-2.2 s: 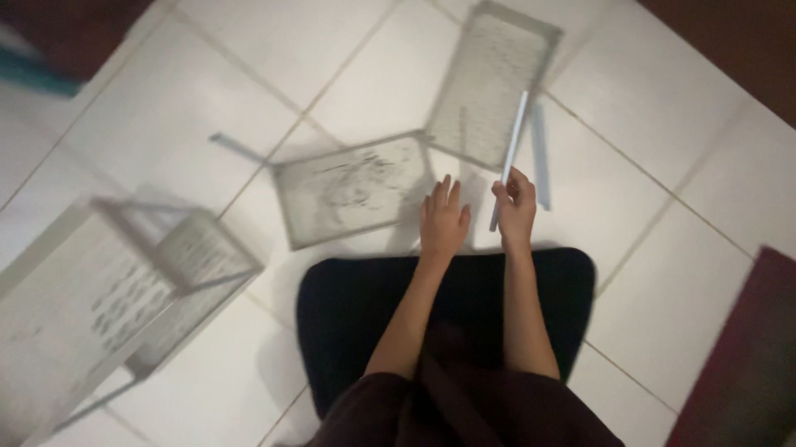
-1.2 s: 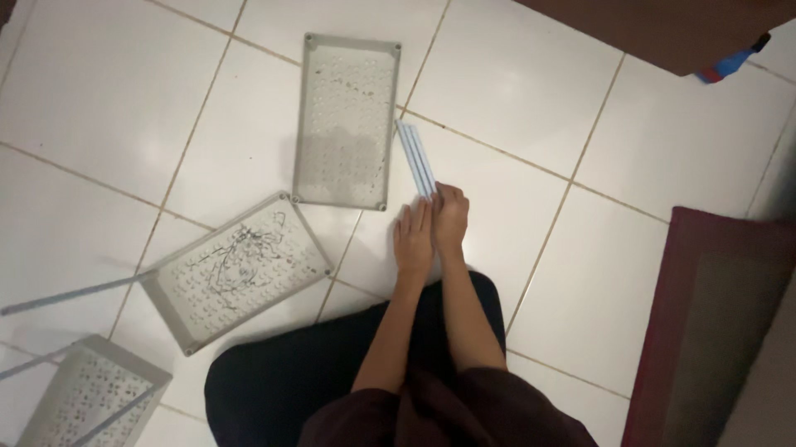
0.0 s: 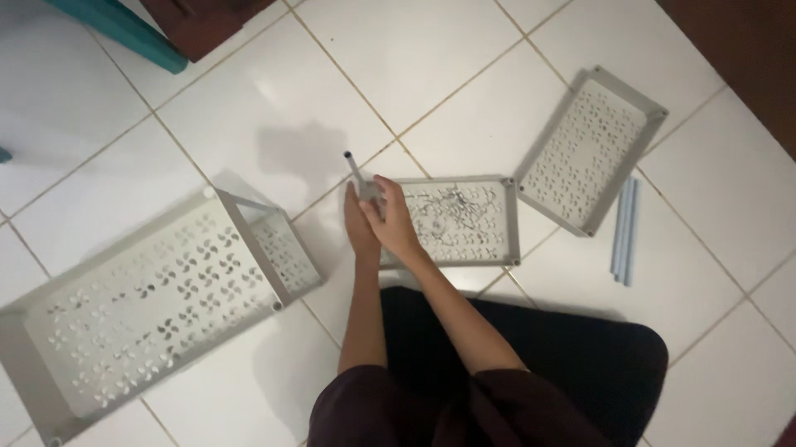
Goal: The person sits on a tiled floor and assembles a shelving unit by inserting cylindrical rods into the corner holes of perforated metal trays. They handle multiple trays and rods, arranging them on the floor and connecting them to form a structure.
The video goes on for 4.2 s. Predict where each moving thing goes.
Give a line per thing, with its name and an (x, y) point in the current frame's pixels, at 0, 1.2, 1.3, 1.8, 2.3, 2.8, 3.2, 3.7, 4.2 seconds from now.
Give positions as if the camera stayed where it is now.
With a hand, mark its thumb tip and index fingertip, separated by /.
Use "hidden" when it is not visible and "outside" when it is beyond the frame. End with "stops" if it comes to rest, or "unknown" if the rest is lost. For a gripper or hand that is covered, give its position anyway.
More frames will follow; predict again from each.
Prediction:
gray tray with black scribbles: (445, 222) (441, 234) (455, 231) (453, 219) (453, 219) (453, 219) (428, 207) (451, 172) (460, 124)
light blue rod: (357, 176) (513, 184) (554, 199) (631, 205) (598, 211) (604, 238) stops
left hand: (369, 201)/(353, 184) (429, 222)/(401, 203) (478, 227)/(464, 206) (597, 252)/(606, 231) (581, 259)/(589, 238) (444, 230)/(435, 212) (414, 246)/(406, 231) (478, 249)/(478, 236) (452, 215)/(439, 195)
right hand: (361, 204)/(376, 176) (495, 205)/(495, 188) (533, 215)/(541, 197) (622, 220)/(632, 214) (601, 222)/(613, 213) (539, 227)/(545, 224) (491, 233)/(505, 218) (499, 248)/(491, 223) (483, 204)/(480, 203)

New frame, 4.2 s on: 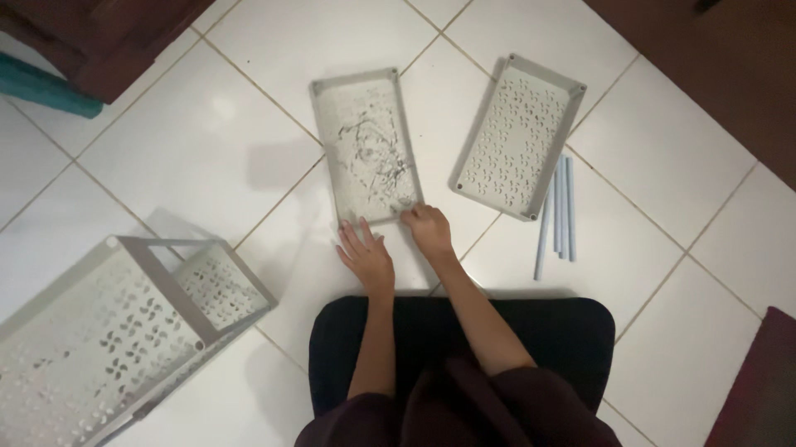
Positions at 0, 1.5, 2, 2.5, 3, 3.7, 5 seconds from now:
gray tray with black scribbles: (367, 148) (397, 74) (404, 121) stops
gray perforated tray with white corner pegs: (90, 350) (90, 350) (90, 350) (90, 350) (132, 284) (303, 214) (351, 217)
gray perforated tray: (224, 292) (224, 292) (224, 292) (224, 292) (172, 370) (293, 304) (334, 289)
light blue rod: outside outside outside outside (85, 412) (217, 299) (261, 273)
left hand: (381, 236)/(362, 220) (395, 241)/(402, 219) (359, 260)/(358, 239) (181, 384)/(145, 369) (232, 337)/(229, 314) (372, 317)/(371, 307) (457, 321)/(440, 338)
right hand: (410, 221)/(406, 220) (431, 179)/(426, 162) (370, 249)/(369, 225) (190, 379)/(160, 361) (259, 335)/(233, 324) (396, 328)/(384, 318) (411, 307)/(450, 280)

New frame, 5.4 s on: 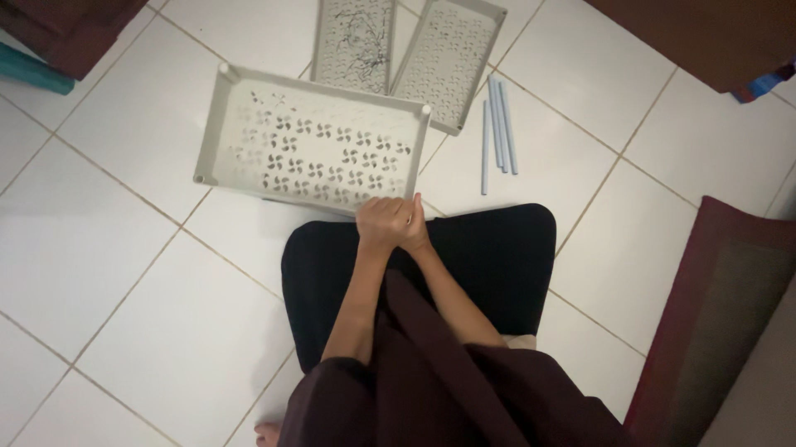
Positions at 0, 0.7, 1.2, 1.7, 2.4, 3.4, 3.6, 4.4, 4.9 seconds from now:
gray perforated tray with white corner pegs: (313, 143) (317, 138) (299, 126) (300, 117) (312, 118) (313, 126) (333, 147) (431, 121) (394, 109)
gray perforated tray: (316, 201) (306, 199) (308, 199) hidden hidden (299, 187) (322, 219) hidden hidden
light blue rod: hidden hidden hidden hidden hidden (232, 164) (268, 234) hidden hidden
left hand: (414, 196)/(402, 219) (407, 209)/(392, 220) (400, 153)/(400, 148) (415, 167)/(397, 158) (417, 161)/(404, 173) (404, 197)/(393, 203) (406, 195)/(383, 168) (403, 208)/(389, 214) (402, 190)/(391, 215)
right hand: (414, 194)/(392, 198) (396, 235)/(397, 215) (401, 154)/(412, 121) (402, 177)/(404, 163) (399, 155)/(397, 169) (373, 221)/(380, 216) (429, 178)/(432, 170) (368, 234)/(376, 212) (369, 214)/(388, 188)

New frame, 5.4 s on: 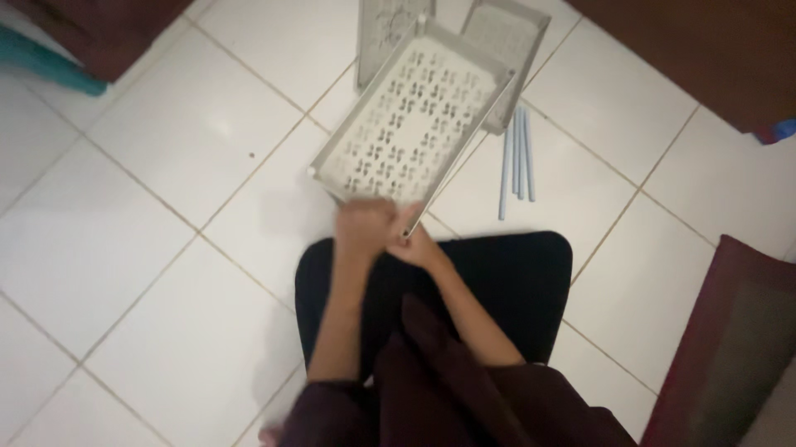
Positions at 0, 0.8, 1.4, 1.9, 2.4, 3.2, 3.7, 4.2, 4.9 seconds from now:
gray perforated tray with white corner pegs: (413, 127) (369, 118) (364, 127) (347, 127) (368, 123) (329, 110) (274, 105) (274, 105) (326, 104)
gray perforated tray: hidden hidden hidden hidden hidden (400, 189) (360, 146) (345, 166) (346, 206)
light blue rod: hidden hidden hidden hidden hidden hidden (383, 72) (383, 72) (445, 143)
light blue rod: hidden hidden hidden hidden hidden (435, 224) (407, 229) (377, 235) (338, 255)
left hand: (414, 207)/(385, 222) (428, 206)/(414, 219) (432, 211)/(408, 229) (431, 191)/(414, 191) (448, 185)/(438, 192) (386, 169)/(377, 197) (384, 165)/(337, 142) (371, 229)/(364, 214) (353, 248)/(351, 237)
right hand: (383, 239)/(390, 228) (393, 241)/(406, 215) (383, 237)/(389, 217) (432, 185)/(447, 164) (449, 172)/(435, 179) (435, 201)/(439, 223) (351, 248)/(358, 218) (374, 234)/(369, 222) (340, 151)/(335, 145)

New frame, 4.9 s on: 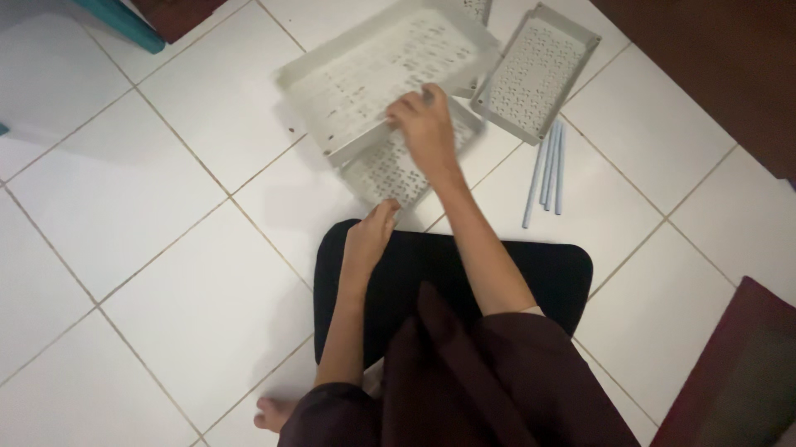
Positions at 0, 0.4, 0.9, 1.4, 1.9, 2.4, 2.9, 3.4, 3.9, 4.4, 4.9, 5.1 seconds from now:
gray perforated tray with white corner pegs: (386, 75) (460, 73) (460, 114) (480, 124) (454, 141) (455, 137) (411, 136) (417, 71) (429, 126) (432, 140) (471, 101) (429, 66)
gray perforated tray: (404, 161) (408, 152) (419, 190) (431, 195) (426, 208) (419, 191) (408, 200) (419, 160) stops
light blue rod: hidden hidden hidden hidden hidden hidden hidden (615, 49) (612, 123) (551, 213) (559, 209) (639, 178)
light blue rod: (494, 124) (519, 160) (514, 211) (526, 222) (519, 216) (504, 205) (493, 196) (484, 190) (479, 199) stops
light blue rod: (387, 211) (370, 211) (347, 210) (357, 205) (360, 197) (350, 187) (339, 176) (327, 165) stops
left hand: (391, 216)/(390, 206) (348, 174)/(348, 164) (378, 163)/(361, 152) (396, 128)/(387, 117) (398, 200)/(382, 187) (519, 205)/(525, 188) (508, 193)/(492, 212) (413, 166)/(401, 189) (439, 211)/(417, 224) (459, 162)/(445, 191) (420, 145)/(422, 179) (396, 123)/(398, 157)
right hand: (394, 119)/(391, 113) (451, 133)/(432, 118) (433, 165)/(427, 155) (452, 166)/(442, 156) (430, 192)/(427, 181) (542, 210)/(574, 190) (474, 202)/(500, 191) (466, 189)/(475, 205) (496, 181)/(527, 156) (465, 202)/(467, 196) (476, 222)/(471, 228) (561, 213)/(551, 215)

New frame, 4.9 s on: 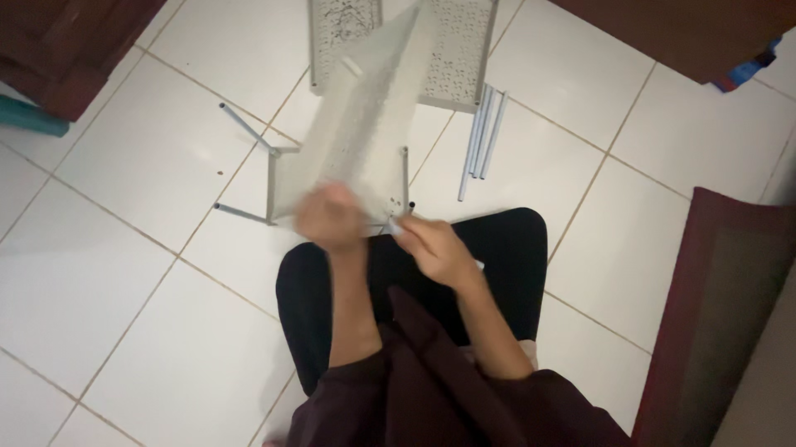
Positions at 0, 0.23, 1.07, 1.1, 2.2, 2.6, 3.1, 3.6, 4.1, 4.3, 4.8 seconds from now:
gray perforated tray with white corner pegs: (354, 124) (305, 93) (471, 65) (471, 65) (445, 128) (375, 148) (350, 149) (348, 126) stops
gray perforated tray: (336, 186) (336, 186) (336, 186) (336, 186) (336, 186) (258, 179) (228, 187) (226, 189) (232, 179) (229, 197) (295, 210)
light blue rod: (435, 245) (500, 203) (511, 126) (509, 124) (501, 178) stops
light blue rod: (412, 207) (412, 207) (412, 207) (412, 207) (303, 259) (271, 275) (255, 286) (256, 286) (276, 254) (286, 218) (351, 194)
light blue rod: (243, 214) (243, 214) (243, 214) (243, 214) (243, 214) (132, 168) (85, 160) (85, 158) (108, 147) (102, 127) (167, 155)
light blue rod: (245, 127) (245, 127) (245, 127) (245, 127) (245, 127) (180, 93) (157, 83) (159, 86) (185, 88) (193, 97) (241, 111)
left hand: (323, 175)/(337, 207) (291, 158)/(306, 190) (469, 148)/(451, 172) (469, 149)/(450, 173) (419, 218)/(398, 198) (299, 237)/(285, 226) (316, 233)/(309, 220) (317, 244)/(313, 226) (275, 254)/(258, 239) (279, 256)/(261, 240) (364, 247)/(350, 235)
right hand: (409, 232)/(407, 237) (489, 205)/(481, 207) (488, 168)/(493, 163) (487, 169)/(492, 164) (473, 191)/(483, 167) (431, 205)/(434, 175) (407, 191)/(410, 173) (396, 166)/(410, 144) (279, 263)/(276, 256) (283, 234)/(276, 229) (346, 222)/(342, 225)

